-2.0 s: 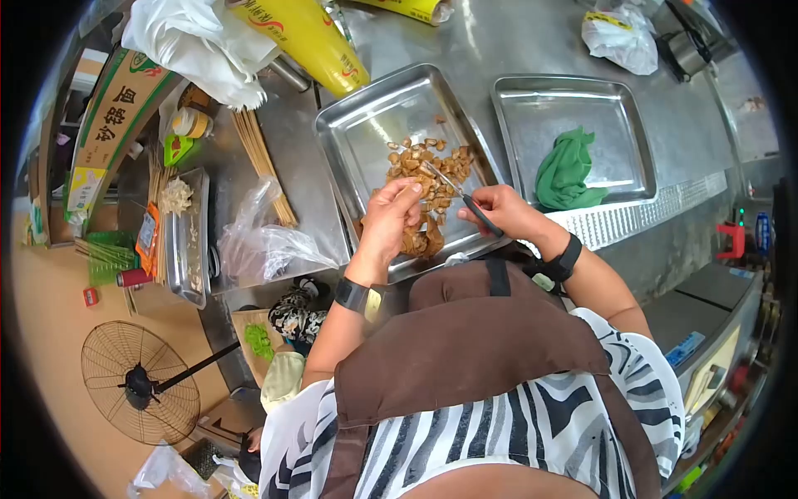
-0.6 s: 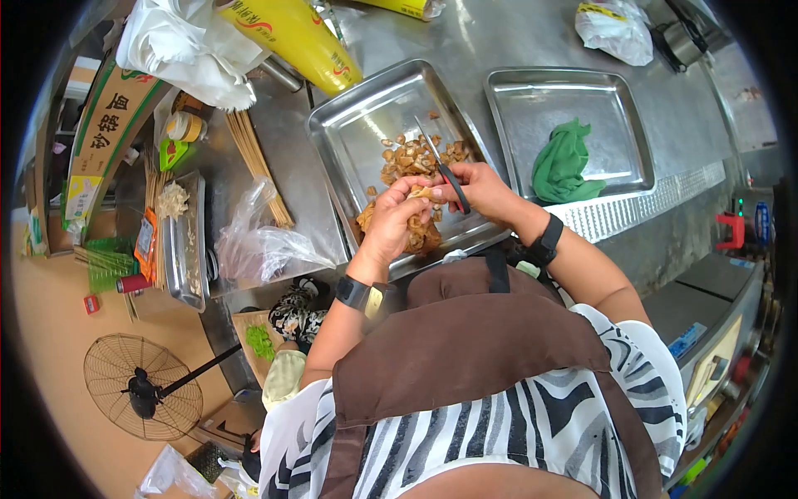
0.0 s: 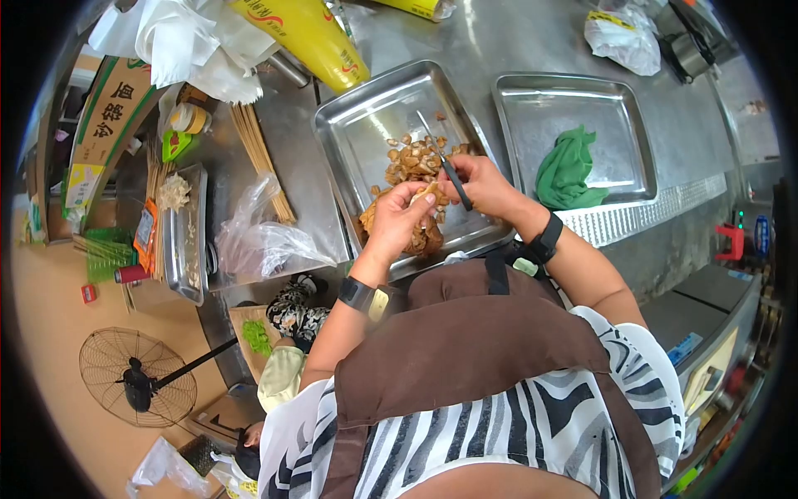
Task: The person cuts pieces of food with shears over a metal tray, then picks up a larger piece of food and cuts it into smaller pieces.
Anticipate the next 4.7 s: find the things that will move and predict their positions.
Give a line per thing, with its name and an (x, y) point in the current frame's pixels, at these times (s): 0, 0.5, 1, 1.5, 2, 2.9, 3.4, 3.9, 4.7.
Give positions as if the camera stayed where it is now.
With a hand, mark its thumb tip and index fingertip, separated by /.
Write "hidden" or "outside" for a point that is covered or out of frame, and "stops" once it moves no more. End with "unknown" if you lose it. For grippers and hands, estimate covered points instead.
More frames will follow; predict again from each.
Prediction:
black-handled kitchen shears: (446, 166) (459, 210) (456, 203) (456, 202) (445, 171) (449, 161) (463, 198) (454, 206) (446, 168)
large piece of brown cooked food: (430, 192) (411, 180) (420, 188) (422, 189) (432, 189) (425, 186) (402, 180) (406, 191) (431, 191)
left hand: (433, 200)/(433, 191) (415, 185)/(405, 174) (421, 193)/(413, 179) (423, 193)/(414, 185) (431, 192)/(436, 189) (430, 190)/(432, 187) (408, 180)/(406, 174) (421, 189)/(415, 184) (426, 188)/(430, 185)
right hand: (438, 187)/(443, 183) (453, 231)/(469, 223) (458, 226)/(477, 216) (460, 223)/(478, 215) (437, 199)/(440, 189) (437, 184)/(436, 177) (457, 218)/(468, 213) (452, 225)/(467, 225) (438, 192)/(439, 190)

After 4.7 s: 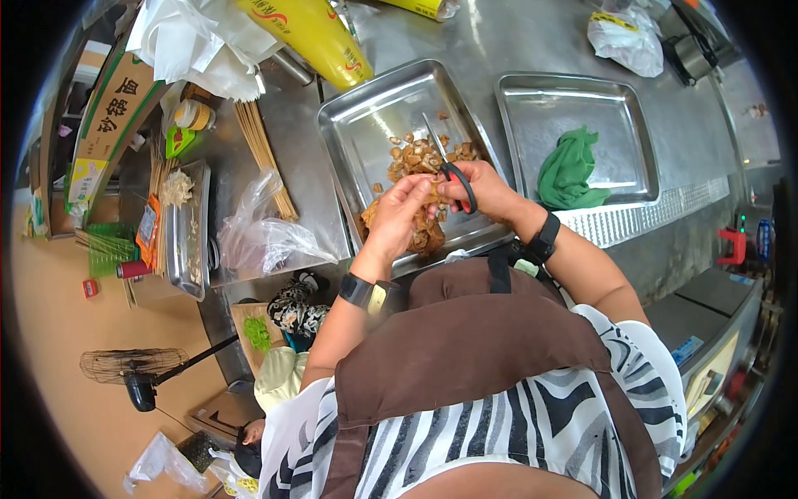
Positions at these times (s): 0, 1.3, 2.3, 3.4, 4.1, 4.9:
black-handled kitchen shears: (448, 166) (462, 205) (444, 168) (442, 180) (432, 198) (434, 171)
large piece of brown cooked food: (433, 188) (419, 193) (430, 186) (405, 190) (409, 196) (424, 192)
left hand: (428, 185)/(432, 183) (426, 195)/(427, 191) (416, 179)/(434, 172) (394, 180)/(400, 173) (400, 180)/(402, 169) (417, 183)/(418, 179)
right hand: (439, 189)/(441, 187) (465, 229)/(488, 215) (440, 195)/(428, 173) (429, 192)/(448, 195) (428, 216)/(455, 213) (426, 192)/(432, 191)

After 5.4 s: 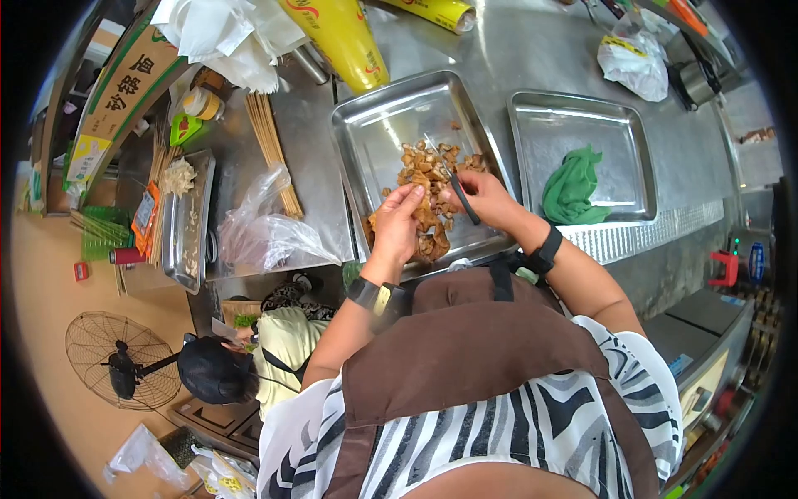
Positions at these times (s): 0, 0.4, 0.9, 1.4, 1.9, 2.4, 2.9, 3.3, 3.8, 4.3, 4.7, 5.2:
black-handled kitchen shears: (454, 181) (449, 206) (451, 206) (455, 172) (478, 186) (445, 162) (442, 167) (443, 170) (448, 159) (449, 206) (446, 201) (455, 208)
large piece of brown cooked food: (426, 196) (423, 201) (424, 199) (441, 192) (411, 199) (427, 199) (424, 197) (421, 189) (423, 187) (418, 182) (419, 182) (416, 188)
right hand: (442, 195)/(453, 196) (443, 226)/(467, 221) (445, 220)/(463, 222) (446, 186)/(451, 194) (472, 212)/(480, 211) (440, 187)/(441, 175) (435, 194)/(435, 177) (428, 188)/(439, 180) (429, 178)/(437, 172) (439, 226)/(461, 219) (438, 220)/(465, 216) (448, 225)/(472, 224)

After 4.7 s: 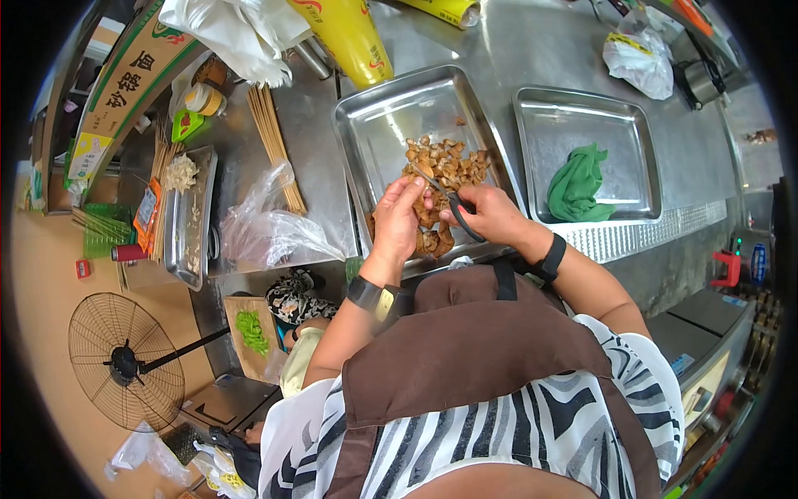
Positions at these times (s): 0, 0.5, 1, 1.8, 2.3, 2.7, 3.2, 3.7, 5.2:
black-handled kitchen shears: (451, 197) (461, 205) (459, 207) (458, 176) (460, 168) (463, 207) (459, 205) (463, 199) (459, 206)
large piece of brown cooked food: (424, 178) (421, 184) (426, 188) (448, 192) (441, 182) (431, 183) stops
left hand: (418, 182)/(422, 178) (419, 181)/(417, 178) (425, 188)/(422, 184) (440, 193)/(439, 188) (438, 192)/(434, 185) (426, 187)/(425, 181) stops
right hand: (443, 217)/(470, 212) (453, 222)/(477, 220) (452, 223)/(477, 225) (449, 197)/(456, 200) (451, 189)/(454, 191) (458, 228)/(470, 220) (455, 223)/(474, 221) (455, 213)/(469, 220) (454, 222)/(473, 223)

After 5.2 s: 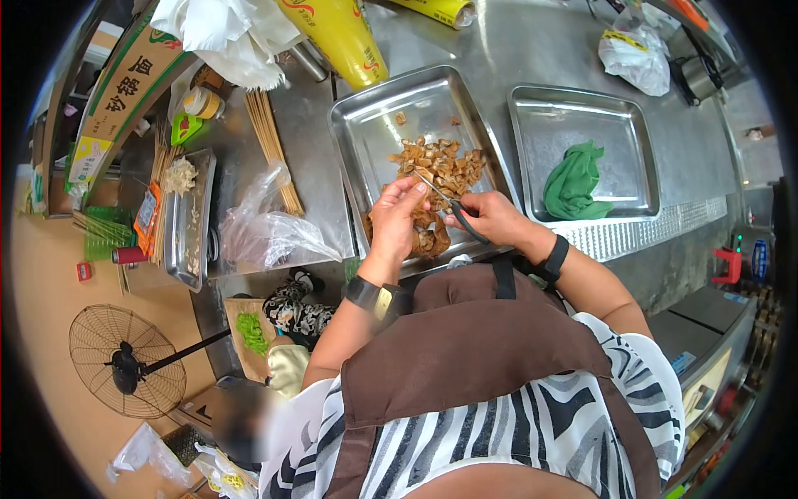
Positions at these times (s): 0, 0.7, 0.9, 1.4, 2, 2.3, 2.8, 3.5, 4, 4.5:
black-handled kitchen shears: (453, 205) (456, 170) (459, 172) (455, 208) (456, 182) (457, 170) (451, 173) (455, 163) (453, 205) (455, 205)
large piece of brown cooked food: (424, 188) (446, 196) (434, 195) (431, 194) (436, 193) (440, 193) (445, 206) (443, 194) (424, 190) (427, 198)
left hand: (421, 187)/(420, 181) (442, 202)/(443, 195) (431, 194)/(429, 187) (424, 188)/(423, 183) (428, 189)/(426, 186) (432, 193)/(432, 189) (438, 208)/(439, 205) (435, 198)/(436, 192) (417, 187)/(418, 186) (423, 195)/(427, 195)
right hand: (448, 221)/(468, 222) (447, 192)/(450, 193) (450, 186)/(453, 190) (449, 228)/(467, 222) (449, 201)/(459, 208) (448, 192)/(449, 190) (448, 200)/(446, 188) (443, 190)/(444, 177) (449, 227)/(470, 218) (451, 225)/(476, 216)

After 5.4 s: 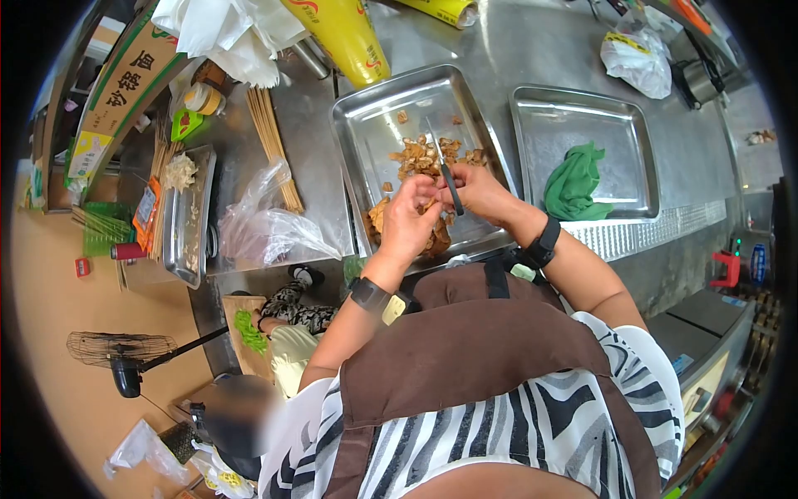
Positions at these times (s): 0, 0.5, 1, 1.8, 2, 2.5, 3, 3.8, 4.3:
black-handled kitchen shears: (445, 170) (453, 153) (447, 203) (450, 170) (447, 172) (453, 168) (444, 200) (451, 192) (462, 161)
large piece of brown cooked food: (434, 196) (429, 185) (421, 188) (438, 185) (437, 196) (422, 189) (421, 200) (419, 205) (445, 197)
left hand: (440, 203)/(430, 181) (428, 188)/(432, 186) (411, 178)/(417, 174) (435, 190)/(434, 182) (434, 190)/(435, 182) (418, 181)/(423, 179) (410, 179)/(414, 182) (412, 180)/(417, 180) (444, 200)/(441, 193)
right hand: (435, 193)/(440, 188) (439, 177)/(443, 168) (442, 224)/(461, 218) (442, 194)/(443, 191) (441, 197)/(442, 195) (442, 183)/(446, 182) (435, 223)/(458, 216) (446, 207)/(462, 211) (447, 187)/(449, 178)

